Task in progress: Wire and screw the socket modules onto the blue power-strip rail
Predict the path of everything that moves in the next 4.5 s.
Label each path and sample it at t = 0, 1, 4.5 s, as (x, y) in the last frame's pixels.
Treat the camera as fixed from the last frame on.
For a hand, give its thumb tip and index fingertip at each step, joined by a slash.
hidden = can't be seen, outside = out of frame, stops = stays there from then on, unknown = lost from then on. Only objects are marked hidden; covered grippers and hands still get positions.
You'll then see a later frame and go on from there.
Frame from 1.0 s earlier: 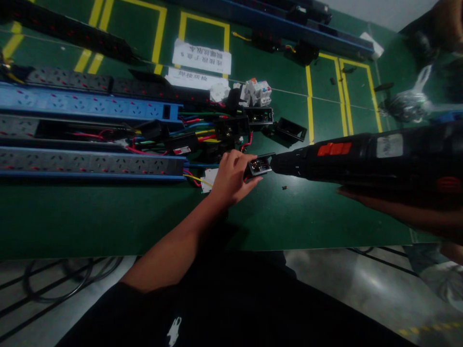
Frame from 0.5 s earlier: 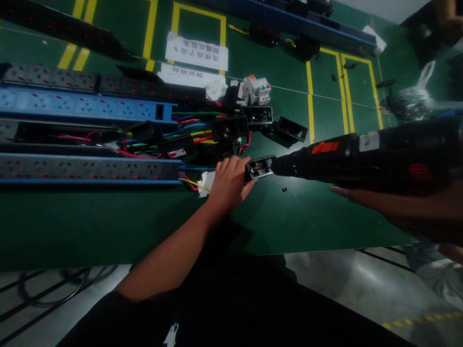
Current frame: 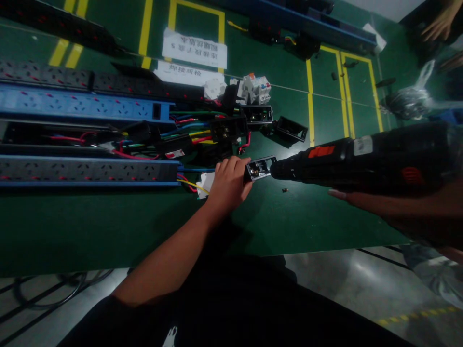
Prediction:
black and orange cordless drill: (369, 162) (359, 162) (316, 159)
right hand: (341, 198)/(360, 179) (333, 196)/(357, 185) (299, 186)/(296, 162)

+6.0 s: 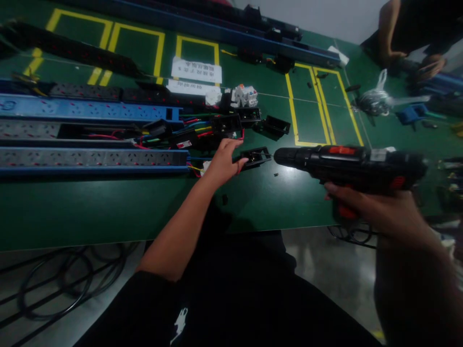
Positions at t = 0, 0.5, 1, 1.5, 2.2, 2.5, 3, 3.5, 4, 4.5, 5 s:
black and orange cordless drill: (354, 169) (305, 208) (295, 201) (285, 192) (292, 195) (292, 195) hidden hidden hidden hidden hidden
black plastic module cover: hidden (214, 141) (203, 152) (185, 163) (184, 152) (189, 153) (187, 147) (199, 151) (201, 158) (199, 158) (184, 144)
white wired circuit breaker: (205, 169) (205, 169) (205, 169) (205, 169) (213, 171) (214, 169) (215, 159) (218, 157) (215, 157) (219, 158) (215, 162)
left hand: (244, 158)/(244, 143) (207, 143)/(205, 135) (197, 158)/(197, 155) (182, 175)/(177, 175) (183, 165)/(178, 164) (190, 163)/(185, 163) (188, 158)/(184, 158) (197, 159)/(194, 159) (202, 166)/(199, 166) (193, 164)/(191, 165) (185, 155)/(180, 156)
right hand: (325, 187)/(328, 179) (297, 211)/(292, 201) (288, 205)/(281, 201) (286, 193)/(291, 191) (216, 181)/(221, 163) (219, 178)/(217, 159) (220, 158)/(215, 150) (222, 152)/(212, 145) (217, 154)/(214, 149) (218, 155)/(214, 148) (220, 162)/(214, 156)

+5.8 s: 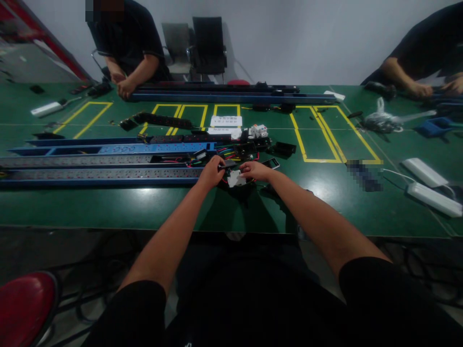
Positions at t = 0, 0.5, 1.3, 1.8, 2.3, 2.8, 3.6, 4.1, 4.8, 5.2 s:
black plastic module cover: (227, 165) (231, 165) (231, 162) (232, 162) (231, 164) (233, 171) (238, 172) stops
left hand: (222, 169)/(224, 167) (225, 170)/(227, 164) (224, 166)/(225, 161) (223, 164)/(224, 161) (224, 169)/(223, 167) (226, 180)/(236, 165) (236, 181)/(239, 164) (237, 183)/(239, 165) unknown
right hand: (240, 177)/(238, 170) (240, 178)/(237, 169) (240, 175)/(237, 171) (239, 175)/(237, 169) (239, 175)/(237, 168) (241, 175)/(238, 165) (250, 170)/(247, 164) (247, 182)/(248, 172) (248, 181)/(248, 174) (250, 184)/(245, 178)

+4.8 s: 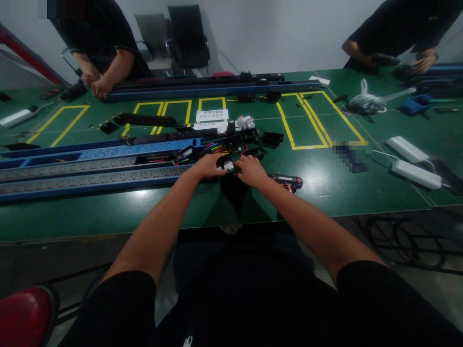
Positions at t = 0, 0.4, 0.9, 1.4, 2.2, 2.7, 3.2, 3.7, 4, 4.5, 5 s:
black plastic module cover: (227, 165) (226, 166) (227, 168) (228, 170) (226, 173) stops
white wired circuit breaker: (229, 166) (228, 166) (229, 169) (230, 170) (226, 173) stops
small black plastic clip: hidden hidden hidden hidden hidden hidden (231, 195) (242, 220) (240, 222) (232, 220) (221, 209)
right hand: (237, 173)/(237, 166) (239, 176)/(235, 171) (240, 177)/(238, 174) (245, 179)/(238, 174) (240, 178)/(240, 177) (239, 176)/(238, 174) (247, 200)/(245, 200) (247, 216)/(248, 216) (241, 219)/(245, 222) (236, 217)/(233, 215) (235, 200)/(234, 191)

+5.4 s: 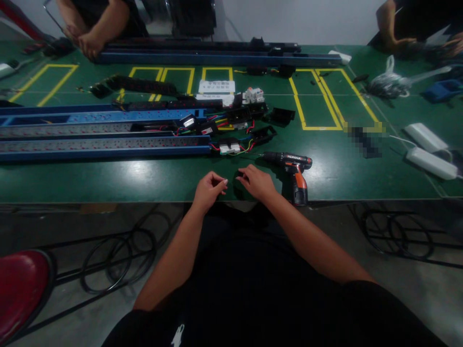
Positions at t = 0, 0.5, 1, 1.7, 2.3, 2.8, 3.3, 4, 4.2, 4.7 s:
small black plastic clip: (223, 184) (226, 183) (238, 176) (239, 177) (240, 177) (240, 175) (239, 174) (238, 174) (238, 173) (236, 171)
left hand: (228, 181)/(222, 181) (232, 180)/(228, 182) (242, 173)/(238, 175) (244, 176)/(239, 177) (246, 181)/(242, 175) (245, 180)/(238, 176) (243, 178)/(237, 174) (242, 177)/(238, 174) (241, 176)/(238, 174) (237, 172)/(237, 172)
right hand: (238, 177)/(239, 170) (242, 171)/(242, 172) (245, 167)/(244, 173) (247, 167)/(243, 172) (246, 171)/(244, 177) (246, 170)/(243, 175) (243, 166)/(241, 174) (244, 169)/(240, 173) stops

